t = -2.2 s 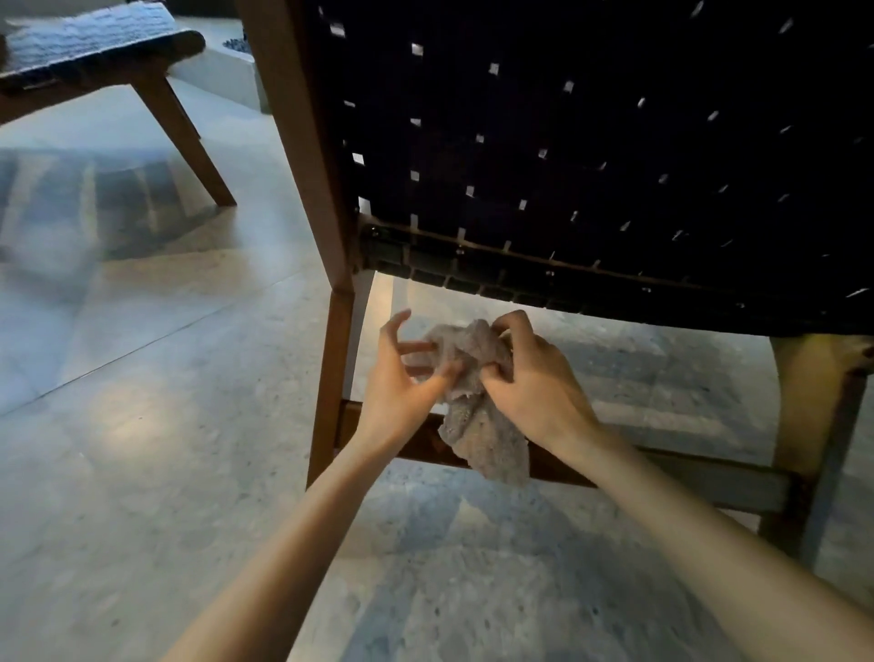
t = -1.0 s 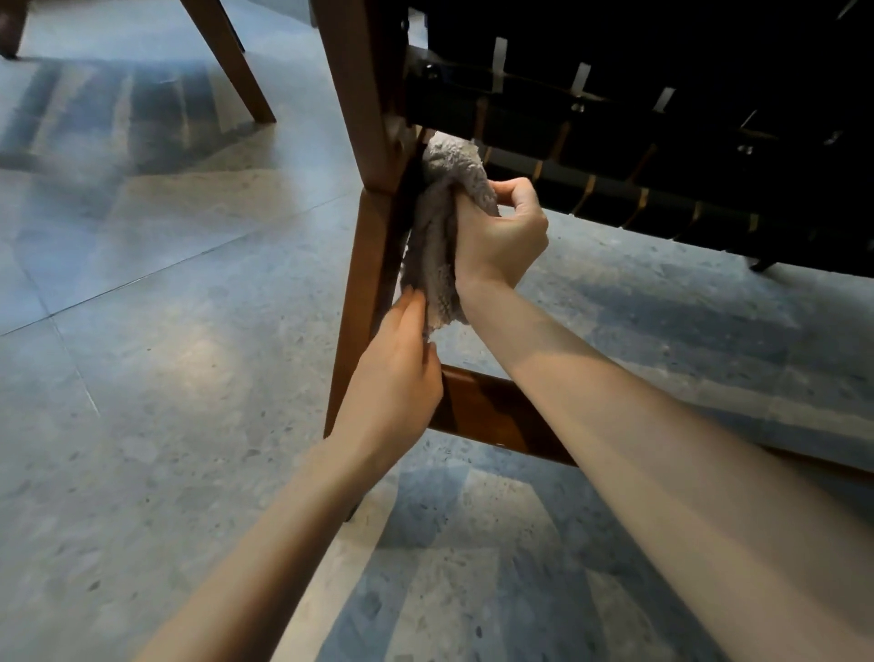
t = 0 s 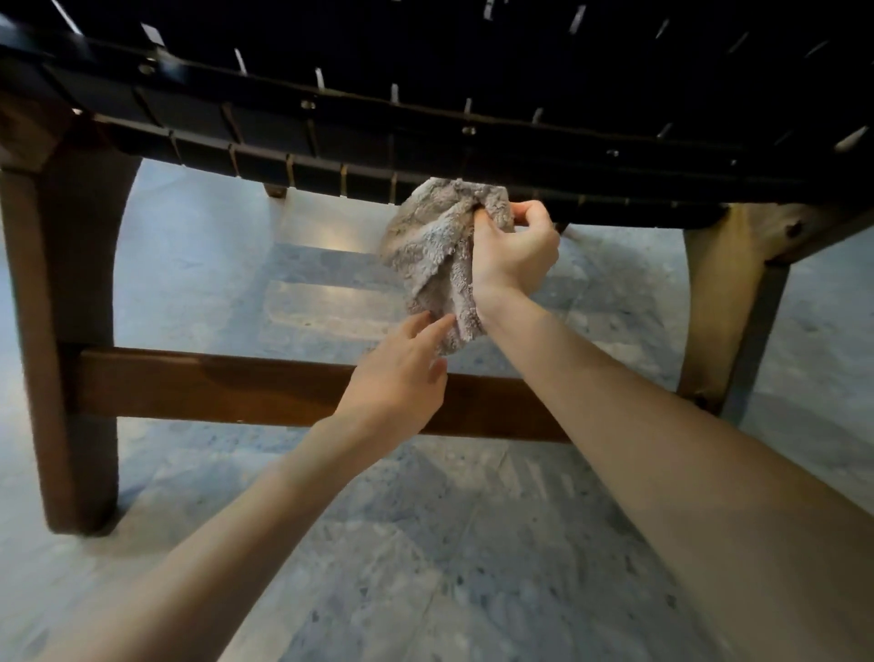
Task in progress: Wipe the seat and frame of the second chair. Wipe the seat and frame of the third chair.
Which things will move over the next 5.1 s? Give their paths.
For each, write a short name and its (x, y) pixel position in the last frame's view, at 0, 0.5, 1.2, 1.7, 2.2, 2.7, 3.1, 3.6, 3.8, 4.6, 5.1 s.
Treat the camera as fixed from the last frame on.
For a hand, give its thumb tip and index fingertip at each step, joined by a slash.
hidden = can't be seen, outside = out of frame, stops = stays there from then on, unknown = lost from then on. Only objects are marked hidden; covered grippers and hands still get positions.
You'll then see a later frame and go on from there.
grey cleaning cloth: (440, 254) (606, 268) (509, 289) (260, 331) hidden hidden hidden hidden hidden hidden outside
left hand: (445, 350)/(456, 297) (513, 353)/(525, 315) (430, 332)/(443, 280) (239, 308)/(223, 266) unknown
right hand: (483, 213)/(494, 219) (664, 231)/(668, 236) (535, 275)/(552, 272) (252, 313)/(251, 326) outside unknown

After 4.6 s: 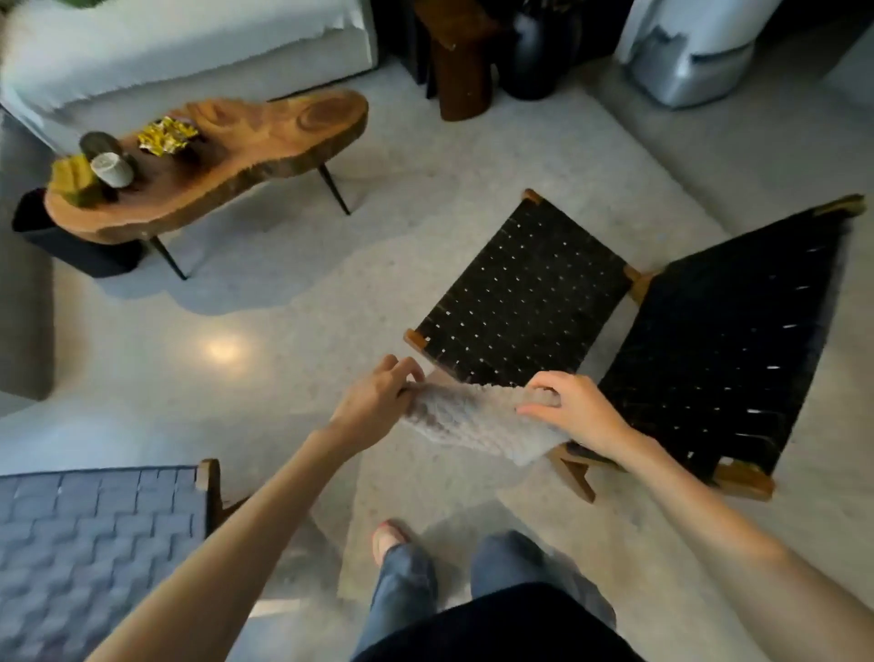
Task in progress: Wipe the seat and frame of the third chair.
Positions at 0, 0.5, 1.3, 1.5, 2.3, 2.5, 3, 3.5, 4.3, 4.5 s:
grey cleaning cloth: (478, 416) (476, 351) (477, 346) (475, 355) (472, 361) (472, 360) (461, 345) (462, 349) (583, 386) (640, 405)
left hand: (415, 382)/(422, 374) (425, 302)/(429, 301) (430, 335)/(436, 334) (433, 336)/(436, 335) (450, 333)/(448, 316) (448, 333)/(444, 317) (437, 331)/(443, 329) (456, 342)/(466, 343) (597, 372)/(589, 371) (647, 385)/(649, 378)
right hand: (514, 409)/(523, 408) (543, 358)/(541, 356) (512, 400)/(511, 397) (511, 400)/(511, 399) (503, 388)/(518, 401) (504, 381)/(516, 391) (453, 338)/(461, 336) (470, 366)/(477, 376) (582, 389)/(603, 387) (658, 428)/(670, 419)

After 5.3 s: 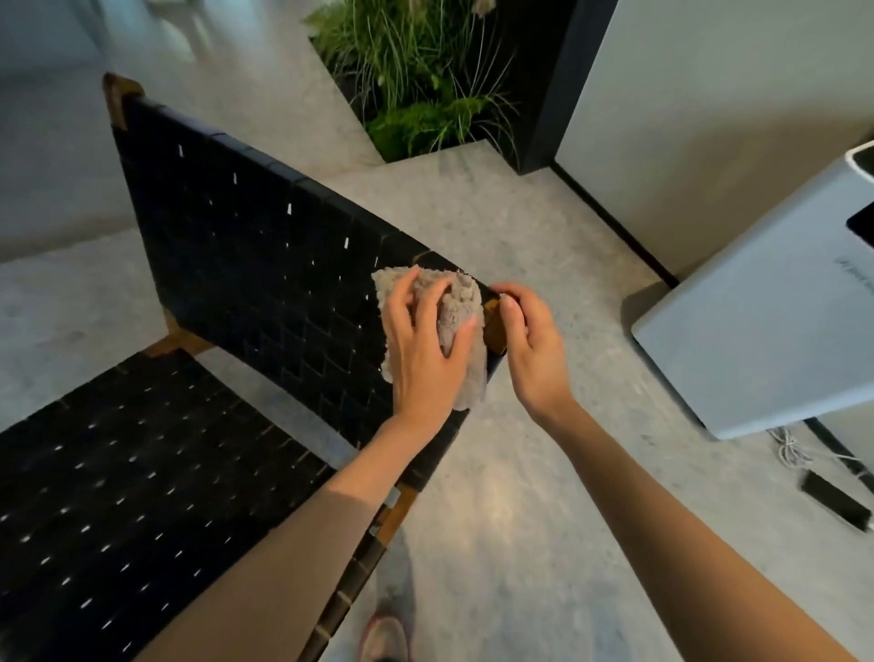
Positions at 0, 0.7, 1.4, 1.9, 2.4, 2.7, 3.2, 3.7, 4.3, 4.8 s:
grey cleaning cloth: (432, 332) (420, 399) (396, 462) (418, 351) (379, 460) (370, 458) (398, 315) (351, 414) (347, 309) (331, 376)
left hand: (472, 317)/(445, 282) (450, 390)/(439, 380) (416, 461)/(400, 431) (448, 349)/(437, 321) (393, 469)/(398, 447) (374, 456)/(361, 432) (427, 317)/(417, 278) (358, 420)/(368, 400) (359, 309)/(343, 273) (350, 378)/(342, 348)
right hand: (508, 300)/(488, 292) (510, 304)/(504, 297) (503, 334)/(538, 299) (501, 332)/(531, 295) (459, 402)/(494, 370) (449, 416)/(489, 379) (472, 353)/(522, 319) (470, 366)/(509, 335) (471, 366)/(514, 336) (466, 361)/(508, 333)

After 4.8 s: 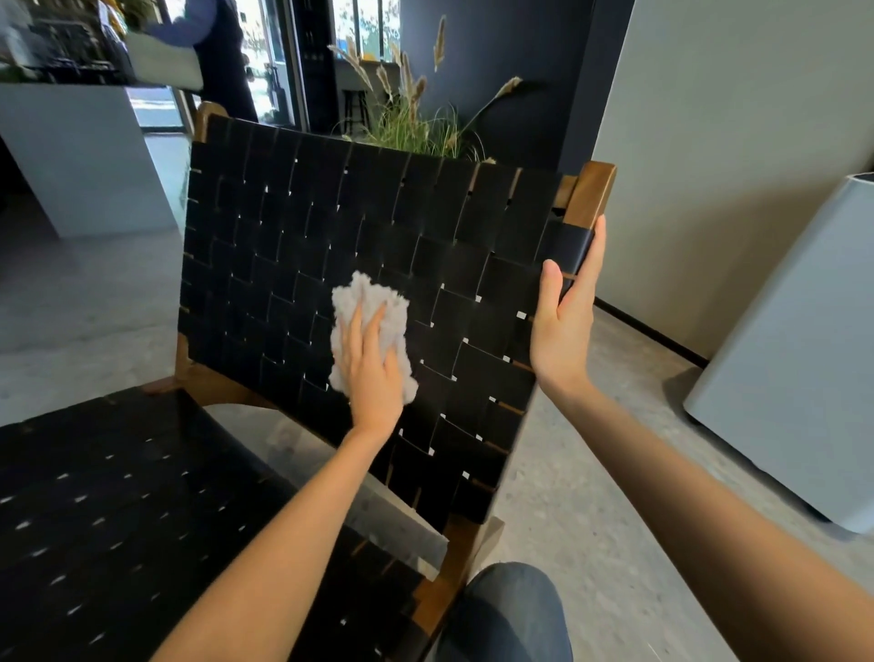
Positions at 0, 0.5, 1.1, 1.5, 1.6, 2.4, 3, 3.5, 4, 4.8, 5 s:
grey cleaning cloth: (371, 338) (345, 363) (341, 264) (325, 415) (350, 426) (403, 337) (399, 255) (400, 199) (566, 189) (615, 335) (658, 277)
left hand: (394, 340)/(388, 303) (356, 354)/(342, 319) (350, 281)/(360, 234) (341, 429)/(339, 389) (364, 443)/(364, 401) (429, 320)/(412, 283) (410, 231)/(399, 217) (415, 165)/(397, 147) (614, 223)/(641, 185) (649, 408)/(567, 280) (561, 333)/(553, 269)
right hand: (544, 263)/(590, 227) (543, 264)/(592, 222) (544, 263)/(592, 222) (546, 261)/(596, 223) (549, 260)/(597, 223) (547, 262)/(591, 226) (549, 262)/(594, 222) (559, 260)/(595, 220) (637, 294)/(618, 267) (641, 336)/(623, 327) (705, 274)/(708, 255)

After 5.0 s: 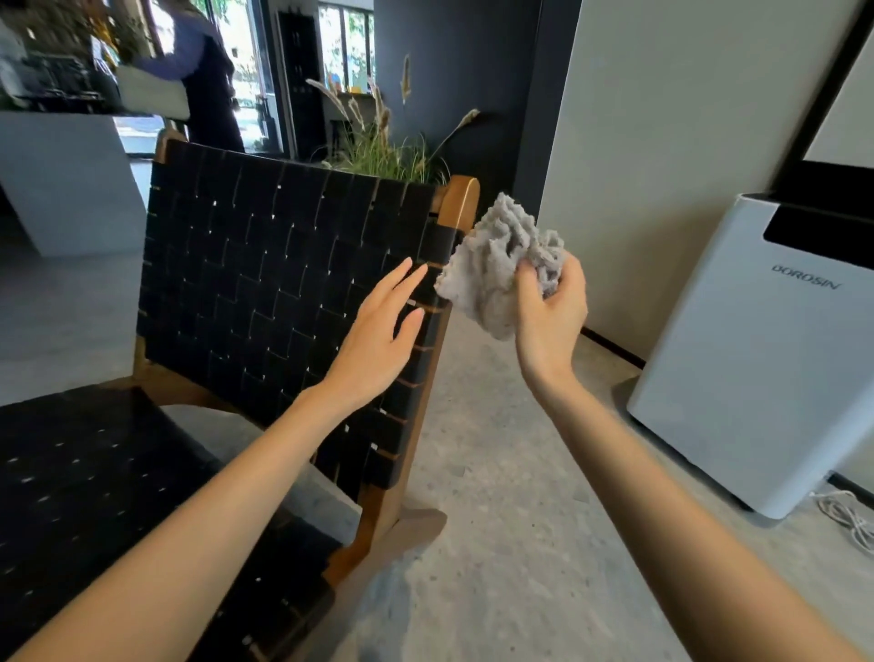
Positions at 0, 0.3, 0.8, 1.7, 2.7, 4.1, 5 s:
grey cleaning cloth: (498, 265) (466, 210) (444, 317) (359, 571) (341, 582) outside outside
left hand: (426, 311)/(421, 261) (401, 336)/(414, 278) (364, 440)/(379, 380) (309, 587)/(314, 550) (247, 632)/(246, 613) outside outside
right hand: (529, 261)/(535, 247) (443, 208)/(472, 186) (431, 328)/(463, 292) (352, 607)/(350, 557) (330, 580)/(333, 554) outside outside

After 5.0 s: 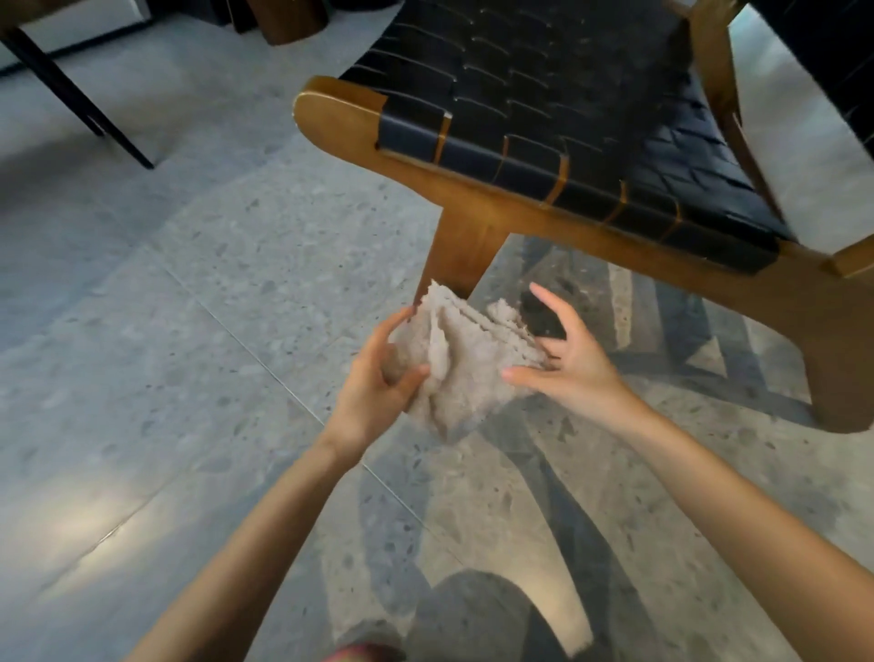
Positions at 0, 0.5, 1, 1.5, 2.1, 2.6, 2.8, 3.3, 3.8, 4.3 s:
grey cleaning cloth: (462, 358) (439, 411) (451, 378) (450, 274) (463, 262) (425, 342) (423, 351) (476, 258) (424, 179) (491, 178)
left hand: (420, 364)/(414, 305) (428, 390)/(406, 337) (380, 308)/(380, 301) (393, 247)/(384, 239) (438, 246)/(430, 210) (406, 341)/(414, 321) (404, 347)/(414, 339) (455, 246)/(427, 223) (323, 157)/(303, 144) (449, 163)/(396, 99)
right hand: (497, 370)/(526, 284) (467, 387)/(472, 376) (478, 396)/(491, 381) (523, 279)/(512, 266) (477, 270)/(500, 243) (426, 351)/(435, 323) (424, 362)/(422, 342) (488, 261)/(486, 277) (415, 213)/(414, 127) (537, 207)/(520, 124)

